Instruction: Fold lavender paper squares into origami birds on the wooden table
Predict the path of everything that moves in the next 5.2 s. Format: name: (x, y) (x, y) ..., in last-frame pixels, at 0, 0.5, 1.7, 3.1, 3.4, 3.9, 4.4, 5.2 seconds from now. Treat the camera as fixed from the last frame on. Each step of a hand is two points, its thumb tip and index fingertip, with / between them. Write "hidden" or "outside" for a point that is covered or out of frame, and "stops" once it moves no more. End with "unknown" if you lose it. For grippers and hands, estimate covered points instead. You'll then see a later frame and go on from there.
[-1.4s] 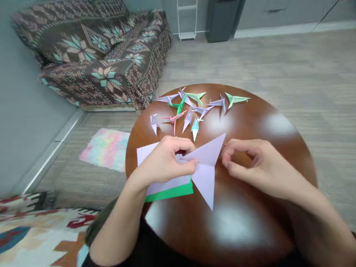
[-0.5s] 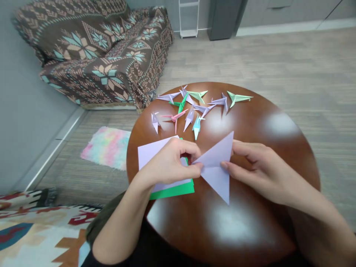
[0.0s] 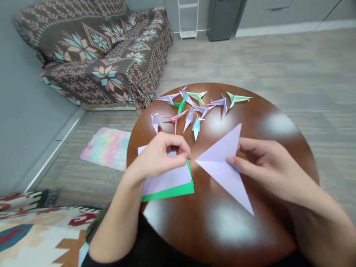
creased lavender origami paper: (220, 164) (224, 162) (220, 171) (222, 176) stops
left hand: (185, 158)/(188, 162) (206, 156)/(215, 156) (224, 165)/(223, 164) (222, 161)/(225, 164) stops

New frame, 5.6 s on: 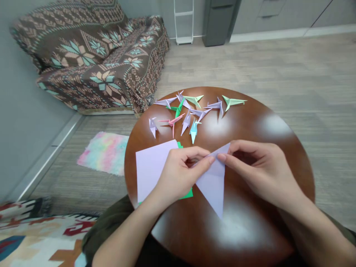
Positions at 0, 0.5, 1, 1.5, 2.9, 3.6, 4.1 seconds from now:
creased lavender origami paper: (214, 176) (220, 165) (222, 168) (225, 165) (211, 157) (212, 160) (215, 157)
left hand: (216, 159)/(216, 162) (211, 153)/(209, 160) (215, 166)/(214, 171) (197, 157)/(196, 161) (201, 159)/(196, 163) (206, 166)/(204, 172) (198, 161)/(193, 164)
right hand: (216, 155)/(224, 165) (216, 161)/(215, 157) (218, 163)/(215, 165) (221, 159)/(219, 161) (222, 160)/(228, 166) (217, 163)/(215, 168) (218, 158)/(218, 162)

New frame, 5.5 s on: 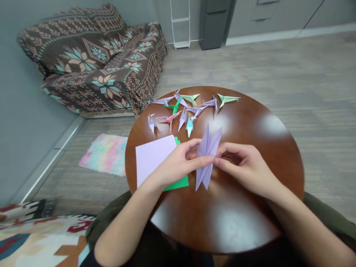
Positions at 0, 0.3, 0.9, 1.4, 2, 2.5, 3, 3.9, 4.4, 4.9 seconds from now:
creased lavender origami paper: (207, 156) (189, 147) (203, 159) (212, 155) (209, 147) (211, 139) (210, 137) (215, 164) stops
left hand: (217, 163)/(216, 148) (203, 146)/(207, 138) (211, 147)/(218, 145) (220, 164)/(213, 142) (197, 151)/(202, 136) (195, 136)/(197, 128) (195, 135)/(185, 116) (216, 153)/(211, 152) (217, 149)/(215, 151) (216, 151)/(210, 155)
right hand: (211, 162)/(213, 165) (216, 153)/(220, 158) (201, 166)/(213, 158) (214, 153)/(229, 150) (225, 146)/(227, 142) (236, 133)/(237, 130) (233, 134)/(234, 129) (213, 154)/(218, 158) (211, 157)/(217, 157) (214, 153)/(217, 161)

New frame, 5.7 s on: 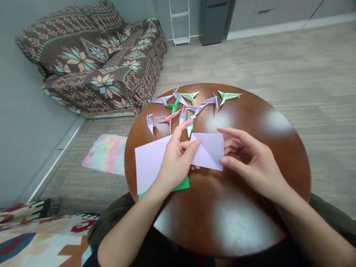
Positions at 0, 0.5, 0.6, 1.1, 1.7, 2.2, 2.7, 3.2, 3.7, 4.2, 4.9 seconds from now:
creased lavender origami paper: (208, 151) (211, 152) (213, 152) (213, 155) (218, 162) (214, 156) (226, 170) (227, 166) (224, 157) (226, 159) (217, 156)
left hand: (205, 140)/(197, 125) (222, 178)/(208, 133) (220, 166)/(209, 135) (213, 152)/(208, 137) (222, 183)/(229, 145) (205, 144)/(210, 154) (210, 165)/(210, 154) (215, 169)/(214, 161) (208, 148)/(204, 158) (210, 160)/(209, 153) (203, 146)/(203, 144)
right hand: (216, 159)/(217, 134) (223, 165)/(221, 142) (221, 169)/(219, 143) (216, 158)/(213, 148) (225, 153)/(218, 151) (222, 148)/(222, 152) (230, 144)/(234, 147) (228, 145)/(235, 144) (237, 132)/(237, 136) (246, 131)/(245, 138) (225, 148)/(220, 147)

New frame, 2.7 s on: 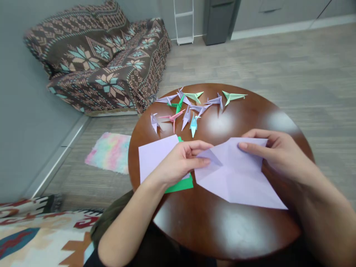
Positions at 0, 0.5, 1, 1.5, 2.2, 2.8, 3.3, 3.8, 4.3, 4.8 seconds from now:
creased lavender origami paper: (233, 171) (233, 167) (230, 158) (232, 160) (223, 156) (224, 154) (204, 166) (208, 186) (212, 184) (217, 165)
left hand: (217, 165)/(216, 154) (221, 170)/(220, 161) (215, 148)/(210, 158) (216, 160)/(214, 154) (209, 146)/(208, 144) (214, 143)/(223, 154) (206, 145)/(195, 159) (221, 164)/(214, 163) (229, 181)/(209, 176) (211, 178)/(207, 172)
right hand: (237, 145)/(240, 148) (235, 145)/(241, 144) (244, 132)/(244, 136) (253, 131)/(252, 139) (232, 148)/(226, 148) (218, 161)/(216, 163) (239, 142)/(236, 131) (231, 168)/(228, 163) (225, 173)/(223, 175) (223, 169)/(224, 167)

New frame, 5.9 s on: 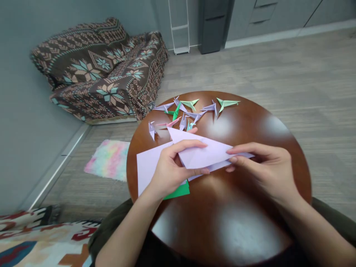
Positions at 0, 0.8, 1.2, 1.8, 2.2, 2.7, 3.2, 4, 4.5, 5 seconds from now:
creased lavender origami paper: (203, 154) (202, 159) (202, 160) (211, 168) (207, 168) (208, 167) (212, 171) (213, 171) (213, 173) (212, 174)
left hand: (215, 172)/(206, 149) (200, 152)/(194, 157) (199, 151)/(185, 159) (214, 175)/(208, 167) (200, 168)/(198, 166) (200, 167)/(198, 166) (206, 172)/(210, 173) (212, 171)/(214, 166) (215, 170)/(213, 172) (215, 170)/(213, 171)
right hand: (226, 158)/(228, 154) (223, 157)/(233, 166) (223, 157)/(237, 167) (221, 169)/(224, 170) (219, 165)/(229, 165) (226, 161)/(227, 149) (219, 169)/(225, 169) (216, 172)/(221, 172) (219, 165)/(221, 167) (222, 161)/(226, 165)

